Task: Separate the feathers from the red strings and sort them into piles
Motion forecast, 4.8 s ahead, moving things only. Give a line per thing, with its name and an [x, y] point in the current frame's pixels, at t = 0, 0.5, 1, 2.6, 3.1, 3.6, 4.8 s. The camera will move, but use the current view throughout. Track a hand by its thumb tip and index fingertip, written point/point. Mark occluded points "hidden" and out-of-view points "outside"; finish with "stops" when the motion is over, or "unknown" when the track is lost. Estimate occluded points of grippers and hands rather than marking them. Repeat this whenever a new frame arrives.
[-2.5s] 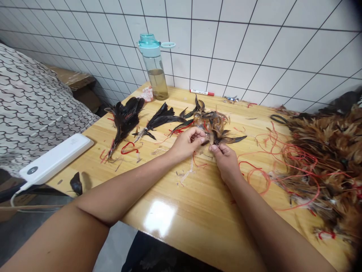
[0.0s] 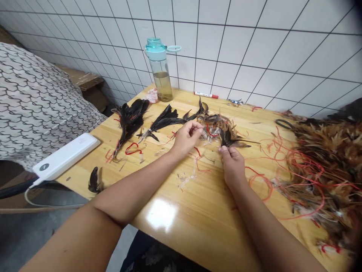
left hand: [202, 130]/[202, 130] [207, 144]/[206, 145] [210, 137]/[208, 139] [213, 147]/[211, 146] [209, 154]/[209, 157] [208, 146]/[208, 146] [214, 147]/[214, 149]

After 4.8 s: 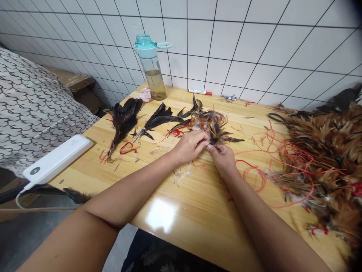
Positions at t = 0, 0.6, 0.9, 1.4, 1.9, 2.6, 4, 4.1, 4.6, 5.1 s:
left hand: [208, 141]/[208, 144] [207, 144]/[207, 147] [210, 147]/[210, 149] [210, 147]/[207, 150] [210, 145]/[205, 147] [214, 144]/[211, 143] [214, 143]/[211, 139] [214, 143]/[212, 140] [207, 136]/[204, 134] [194, 156]/[195, 154]
right hand: [207, 145]/[206, 148] [209, 147]/[206, 149] [213, 150]/[209, 147] [212, 150]/[208, 152] [210, 148]/[204, 147] [210, 146]/[208, 151] [209, 145]/[209, 150] [209, 145]/[210, 151] [210, 144]/[210, 149] [212, 142]/[212, 148]

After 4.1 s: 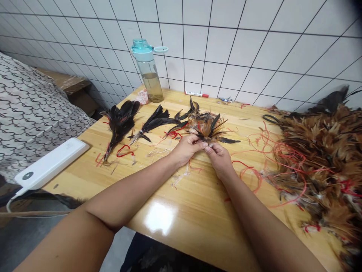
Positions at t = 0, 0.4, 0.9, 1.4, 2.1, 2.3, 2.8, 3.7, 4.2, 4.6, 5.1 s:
small bunch of brown and black feathers: [207, 132] [210, 133] [213, 133] [213, 133] [213, 134] [215, 133] [213, 134] [211, 134] [210, 134] [209, 135] [212, 134]
short piece of red string: [191, 165] [191, 165] [190, 163] [202, 139] [207, 152] [209, 152] [206, 150] [205, 150] [201, 154] [201, 158] [203, 161]
left hand: [210, 145]/[208, 142] [203, 138]/[200, 135] [191, 157]/[192, 156] [200, 141]/[196, 139] [205, 146]/[200, 143] [203, 144]/[198, 141] [204, 144]/[199, 140] [196, 141]/[202, 135] [198, 142]/[203, 138] [204, 147]/[205, 145] [208, 146]/[203, 145]

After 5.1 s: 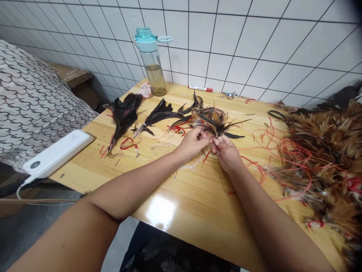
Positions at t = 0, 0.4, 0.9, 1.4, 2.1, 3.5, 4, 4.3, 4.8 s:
small bunch of brown and black feathers: [217, 128] [218, 128] [218, 127] [218, 127] [218, 126] [224, 126] stops
short piece of red string: [206, 155] [210, 157] [209, 155] [209, 155] [210, 156] [210, 152] [211, 147] [210, 144] [204, 135]
left hand: [212, 140]/[207, 139] [207, 139]/[208, 139] [205, 137]/[204, 137] [206, 133]/[203, 129] [202, 128]/[200, 124] [195, 134]/[196, 131] [207, 148]/[206, 151] [204, 146]/[203, 148] [198, 127]/[195, 130]
right hand: [213, 137]/[217, 143] [213, 139]/[218, 142] [214, 139]/[222, 143] [214, 139]/[222, 144] [214, 137]/[221, 143] [217, 139]/[226, 142] [217, 139]/[224, 142] [217, 137]/[224, 142] [219, 133]/[226, 141]

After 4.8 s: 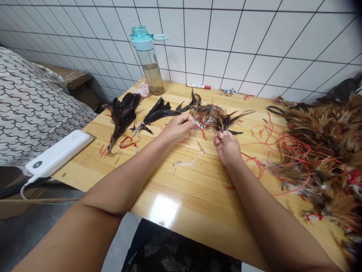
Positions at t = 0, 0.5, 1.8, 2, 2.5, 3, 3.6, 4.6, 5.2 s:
small bunch of brown and black feathers: [223, 122] hidden [213, 127] [207, 132] [193, 141] [211, 124] [214, 124] [208, 125] [210, 125]
left hand: [196, 124]/[193, 127] [201, 128]/[196, 131] [209, 143]/[209, 146] [207, 139]/[207, 143] [202, 140]/[199, 140] [211, 142]/[212, 146] [213, 142]/[212, 145] [207, 133]/[208, 137] [205, 137]/[203, 140]

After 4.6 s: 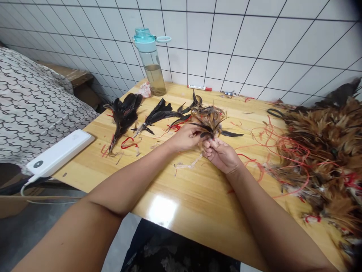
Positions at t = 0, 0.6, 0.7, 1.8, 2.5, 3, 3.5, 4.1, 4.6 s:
small bunch of brown and black feathers: [210, 127] [212, 127] [212, 127] [207, 125] [212, 122] [215, 123] [217, 125] [215, 128] [217, 132]
short piece of red string: hidden hidden hidden hidden [211, 137] [211, 138] [211, 137] [207, 140] [205, 146]
left hand: [208, 135]/[209, 138] [206, 139]/[204, 141] [206, 140]/[204, 141] [206, 139]/[202, 138] [208, 138]/[206, 141] [211, 134]/[206, 136] [212, 137]/[211, 135] [209, 141]/[210, 138] [207, 146]/[210, 144]
right hand: [209, 143]/[214, 145] [204, 139]/[208, 141] [204, 139]/[208, 141] [204, 139]/[207, 145] [211, 138]/[214, 140] [209, 137]/[212, 140] [206, 138]/[210, 143] [205, 142]/[209, 148] [206, 148]/[204, 151]

